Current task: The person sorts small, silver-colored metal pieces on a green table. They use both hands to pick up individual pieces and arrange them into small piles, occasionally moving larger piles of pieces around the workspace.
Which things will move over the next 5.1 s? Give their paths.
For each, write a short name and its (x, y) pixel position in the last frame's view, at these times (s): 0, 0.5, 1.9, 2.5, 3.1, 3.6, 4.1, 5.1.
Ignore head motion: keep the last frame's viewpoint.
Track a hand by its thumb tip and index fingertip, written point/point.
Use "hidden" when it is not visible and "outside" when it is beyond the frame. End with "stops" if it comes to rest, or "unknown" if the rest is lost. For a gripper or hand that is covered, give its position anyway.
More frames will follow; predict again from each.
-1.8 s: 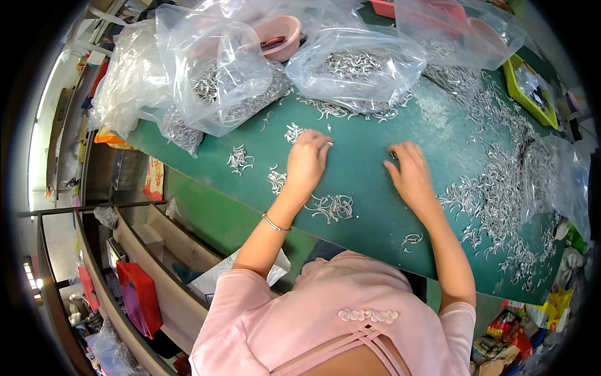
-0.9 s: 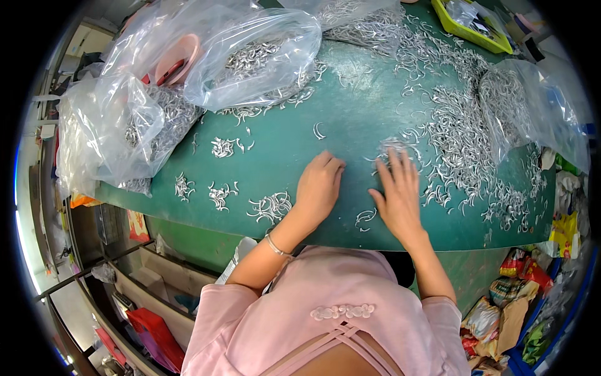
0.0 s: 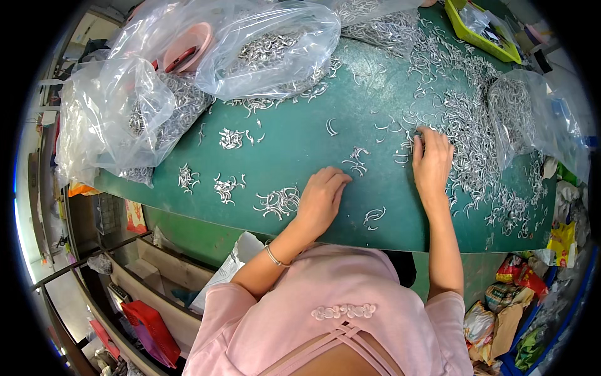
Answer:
left hand: (343, 186)/(347, 180) (345, 185)/(350, 179) (338, 147)/(337, 143) (330, 161)/(337, 159) (267, 140)/(262, 128) (341, 186)/(342, 168) (357, 175)/(358, 165) (342, 186)/(346, 176)
right hand: (411, 146)/(414, 133) (410, 154)/(411, 146) (365, 147)/(367, 142) (342, 168)/(345, 159) (398, 187)/(398, 167) (392, 182)/(398, 164) (388, 168)/(389, 159) (353, 186)/(355, 179)

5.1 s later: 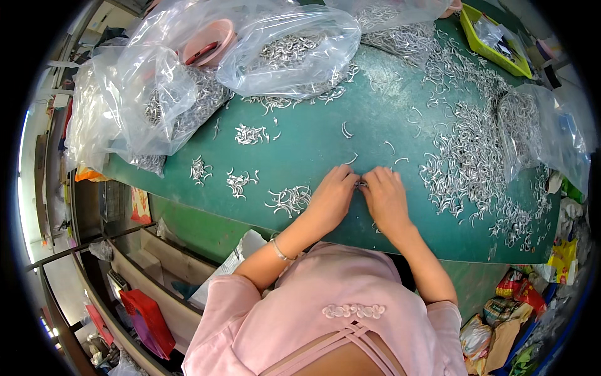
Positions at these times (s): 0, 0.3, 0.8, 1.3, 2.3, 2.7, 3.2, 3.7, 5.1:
left hand: (352, 189)/(357, 179) (345, 200)/(350, 182) (330, 186)/(329, 179) (358, 146)/(360, 134) (345, 139)/(345, 134) (349, 133)/(349, 128) (346, 132)/(346, 129) (340, 136)/(339, 133) (352, 155)/(354, 150)
right hand: (362, 189)/(365, 182) (380, 172)/(386, 159) (432, 180)/(443, 166) (391, 160)/(395, 150) (382, 129)/(385, 115) (384, 133)/(384, 120) (413, 127)/(417, 109) (386, 129)/(390, 110) (390, 165)/(386, 141)

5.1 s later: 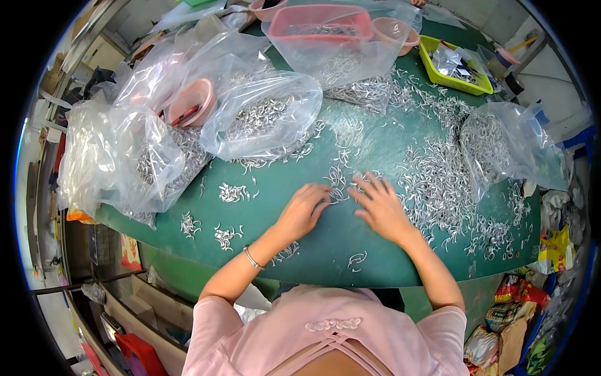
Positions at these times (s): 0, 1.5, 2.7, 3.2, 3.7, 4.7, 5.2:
left hand: (325, 204)/(326, 200) (196, 228)/(193, 223) (283, 237)/(286, 231) (286, 236)/(287, 227) (295, 242)/(295, 233) (227, 221)/(224, 219) (233, 223)/(225, 219)
right hand: (361, 209)/(355, 187) (374, 221)/(374, 210) (306, 242)/(303, 234) (306, 241)/(303, 235) (308, 241)/(305, 237) (313, 243)/(310, 238) (315, 244)/(312, 239)

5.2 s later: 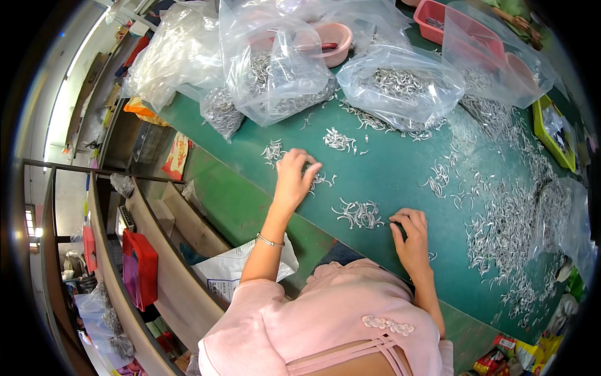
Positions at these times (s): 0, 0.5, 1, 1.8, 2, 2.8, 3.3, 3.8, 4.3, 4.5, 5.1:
handful of curved silver metal pieces: hidden hidden hidden (500, 175) (490, 180) (469, 201) (471, 199) (464, 194) hidden hidden hidden
clump of curved silver metal pieces: hidden hidden hidden hidden hidden hidden hidden hidden (505, 191) (497, 193) (490, 202)
left hand: (321, 171)/(315, 163) (343, 183)/(343, 174) (428, 212)/(449, 184) (486, 200)/(510, 167) (479, 189)/(501, 172) (461, 192)/(471, 190) (461, 167)/(469, 158) (446, 198)/(459, 184) (464, 182)/(470, 179) (468, 172)/(470, 169) (459, 185)/(471, 167)
right hand: (393, 226)/(394, 219) (436, 196)/(447, 179) (477, 229)/(508, 221) (489, 178)/(502, 164) (481, 184)/(492, 172) (466, 208)/(478, 196) (486, 197)/(487, 186) (462, 212)/(475, 195) (506, 183)/(509, 178) (507, 183)/(502, 176) (479, 208)/(495, 185)

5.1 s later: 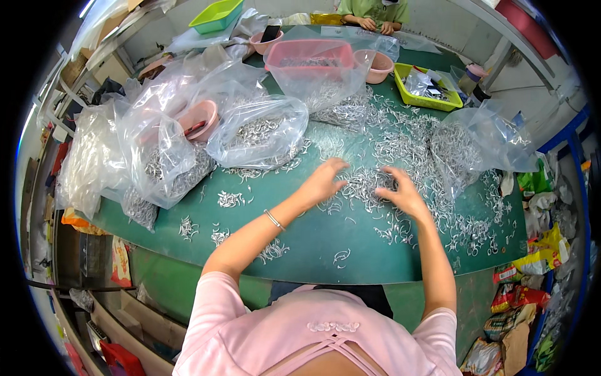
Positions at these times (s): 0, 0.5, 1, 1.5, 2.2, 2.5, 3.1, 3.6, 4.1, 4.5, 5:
small silver metal star: hidden hidden hidden hidden hidden hidden hidden hidden (335, 170) (342, 183) (351, 201)
left hand: (346, 186)/(350, 165) (347, 192)/(351, 186) (336, 180)/(341, 168) (336, 204)/(342, 197) (306, 212)/(305, 200) (320, 195)/(323, 190) (328, 204)/(334, 193) (313, 199)/(318, 191) (314, 198)/(317, 190) (328, 195)/(337, 196) (349, 205)/(353, 202)
right hand: (373, 194)/(379, 167) (392, 187)/(394, 178) (349, 206)/(353, 180) (401, 195)/(398, 187) (364, 207)/(368, 193) (349, 198)/(347, 189) (349, 199)/(350, 181) (336, 196)/(338, 178) (337, 176)/(339, 165) (337, 198)/(334, 194) (354, 200)/(354, 194)

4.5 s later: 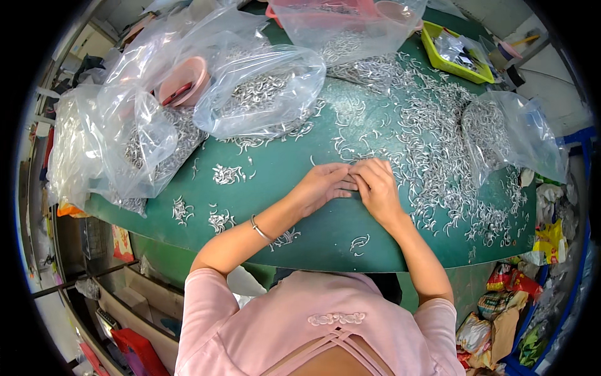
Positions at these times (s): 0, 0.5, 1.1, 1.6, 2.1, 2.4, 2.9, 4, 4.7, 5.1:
small silver metal star: (362, 154) (373, 178) hidden hidden hidden hidden (336, 186) (312, 156) (205, 62) hidden
left hand: (346, 169)/(355, 170) (371, 184)/(374, 178) (350, 158)/(351, 142) (338, 165)/(347, 156) (337, 174)/(348, 164) (335, 176)/(345, 167) (336, 184)/(347, 173) (306, 154)/(319, 140) (201, 53)/(203, 53) (200, 40)/(201, 40)
right hand: (356, 175)/(355, 171) (376, 178)/(376, 170) (420, 126)/(434, 110) (379, 185)/(384, 157) (389, 173)/(404, 152) (381, 204)/(390, 177) (389, 199)/(391, 176) (415, 207)/(414, 201) stops

